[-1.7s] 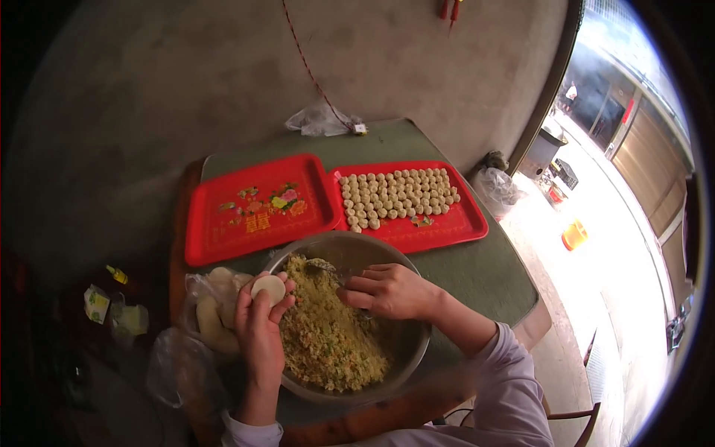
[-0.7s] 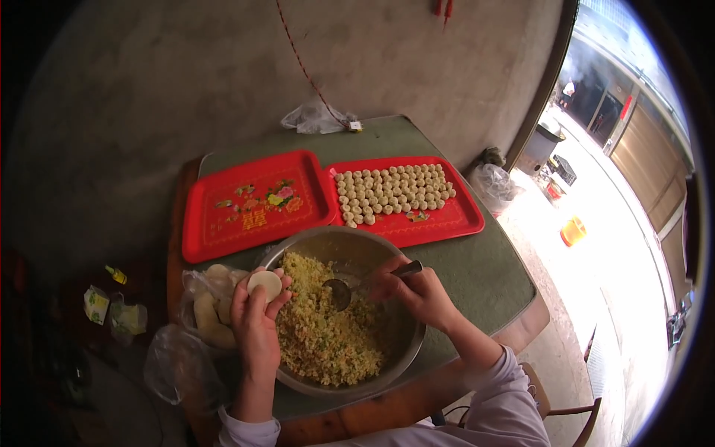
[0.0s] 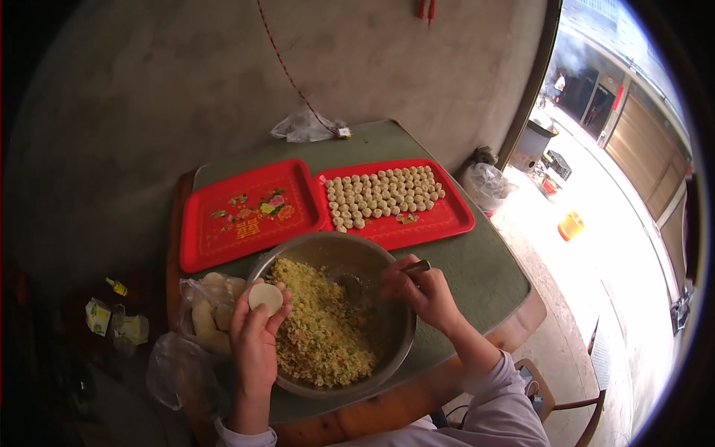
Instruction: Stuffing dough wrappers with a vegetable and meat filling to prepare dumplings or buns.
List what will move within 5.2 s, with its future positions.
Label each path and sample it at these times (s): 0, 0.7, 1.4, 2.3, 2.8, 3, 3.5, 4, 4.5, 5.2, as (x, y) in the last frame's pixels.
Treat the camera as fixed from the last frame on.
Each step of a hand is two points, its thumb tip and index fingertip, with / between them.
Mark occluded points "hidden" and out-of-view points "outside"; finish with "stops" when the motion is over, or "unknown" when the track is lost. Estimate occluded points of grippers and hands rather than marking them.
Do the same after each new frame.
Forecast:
metal spoon: (382, 279) (387, 278) (376, 314) (376, 312) (372, 316) (384, 313) (386, 340) (374, 374) stops
round dough wrapper: (265, 298) (304, 308) (332, 306) (331, 303) (331, 302) (331, 302) (313, 304) (321, 323) (343, 320) (350, 315)
left hand: (263, 305)/(262, 280) (298, 310)/(305, 291) (320, 301)/(335, 291) (320, 300)/(335, 292) (323, 300)/(335, 289) (326, 301)/(338, 291) (308, 305)/(322, 288) (313, 324)/(329, 304) (329, 318)/(345, 302) (343, 311)/(357, 297)
right hand: (397, 276)/(388, 276) (406, 280)/(397, 275) (391, 333)/(380, 319) (393, 328)/(383, 319) (394, 339)/(380, 324) (398, 333)/(390, 319) (409, 359)/(395, 349) (378, 349)/(375, 338) (350, 329)/(351, 316) (366, 317)/(361, 302)

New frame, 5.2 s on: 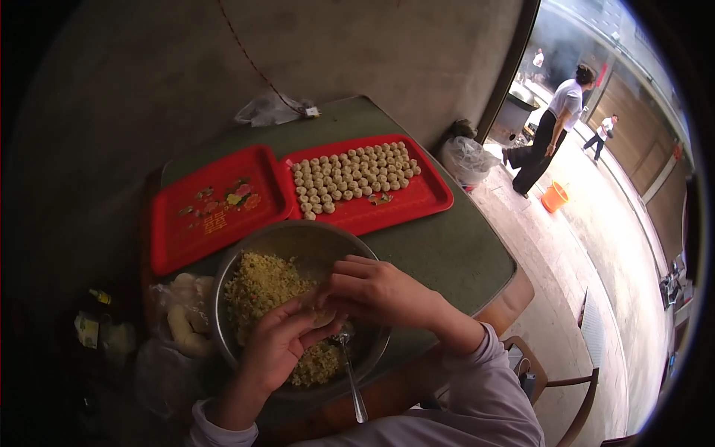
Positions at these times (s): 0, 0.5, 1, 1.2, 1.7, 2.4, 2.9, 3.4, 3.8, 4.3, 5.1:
round dough wrapper: (320, 313) (320, 316) (320, 315) (322, 318) (319, 319) (313, 314) (308, 314) (305, 315) (305, 317) stops
left hand: (312, 310)/(327, 292) (314, 316)/(327, 297) (312, 318)/(328, 297) (315, 320)/(331, 300) (312, 320)/(330, 302) (306, 322)/(322, 299) (300, 321)/(314, 297) (292, 309)/(312, 298) (295, 310)/(312, 302) (296, 311)/(308, 308) (299, 312)/(316, 310)
right hand: (337, 314)/(330, 299) (335, 316)/(323, 302) (335, 316)/(322, 303) (335, 320)/(320, 307) (334, 321)/(322, 312) (348, 306)/(339, 298) (342, 321)/(335, 316) (338, 294)/(341, 287) (322, 301)/(321, 292) (318, 320)/(315, 310) (320, 318)/(322, 307)

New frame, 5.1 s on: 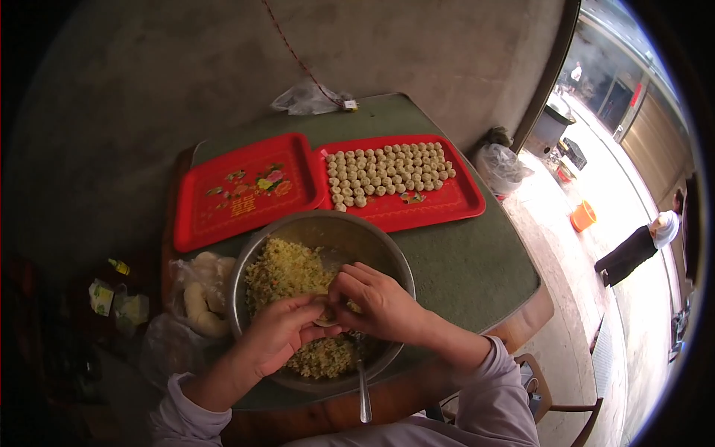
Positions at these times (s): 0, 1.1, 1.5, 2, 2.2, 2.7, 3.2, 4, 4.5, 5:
left hand: (319, 302)/(336, 302) (314, 303)/(333, 307) (322, 309)/(335, 315) (314, 302)/(334, 298) (313, 302)/(329, 296) (321, 301)/(336, 298) (318, 296)/(333, 288) (312, 296)/(325, 288) (315, 306)/(325, 300) (312, 301)/(324, 289)

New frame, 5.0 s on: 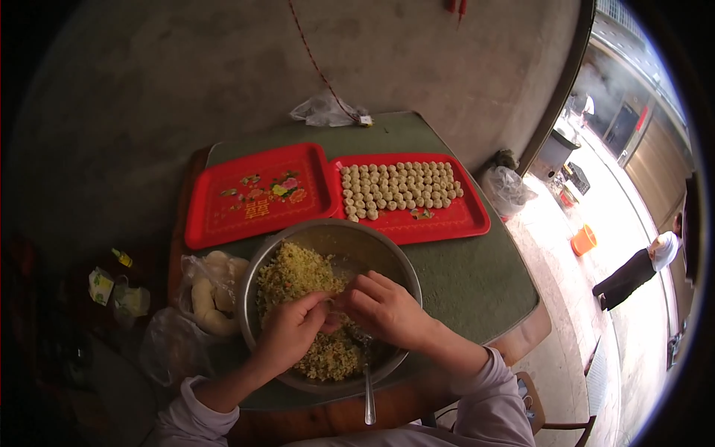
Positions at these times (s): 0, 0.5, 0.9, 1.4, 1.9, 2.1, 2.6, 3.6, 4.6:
left hand: (324, 305)/(336, 295) (330, 313)/(336, 308) (324, 301)/(339, 293) (334, 310)/(347, 309) (327, 314)/(331, 292) (326, 313)/(333, 296) (329, 315)/(339, 301) stops

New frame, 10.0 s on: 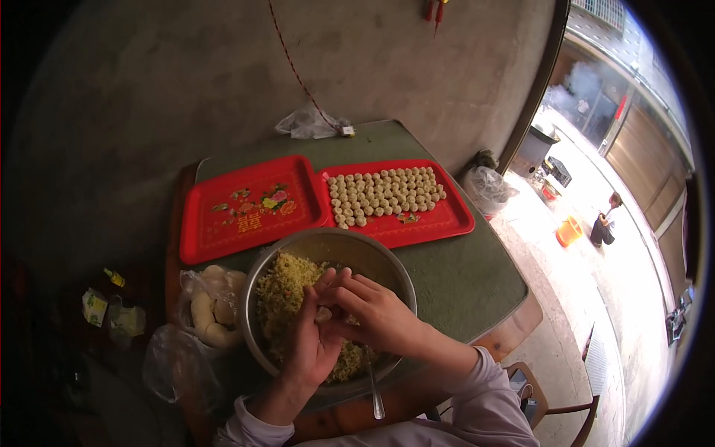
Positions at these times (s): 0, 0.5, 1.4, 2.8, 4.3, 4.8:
round dough wrapper: (324, 315) (319, 331) (319, 327) (325, 326) (380, 211) (371, 212)
left hand: (303, 287)/(333, 270) (288, 284)/(329, 263) (292, 283)/(329, 268) (299, 281)/(335, 271) (280, 276)/(313, 265) (281, 277)/(315, 267)
right hand: (334, 325)/(333, 304) (331, 343)/(322, 321) (331, 339)/(319, 314) (329, 339)/(318, 319) (375, 219)/(376, 216) (371, 219)/(374, 216)

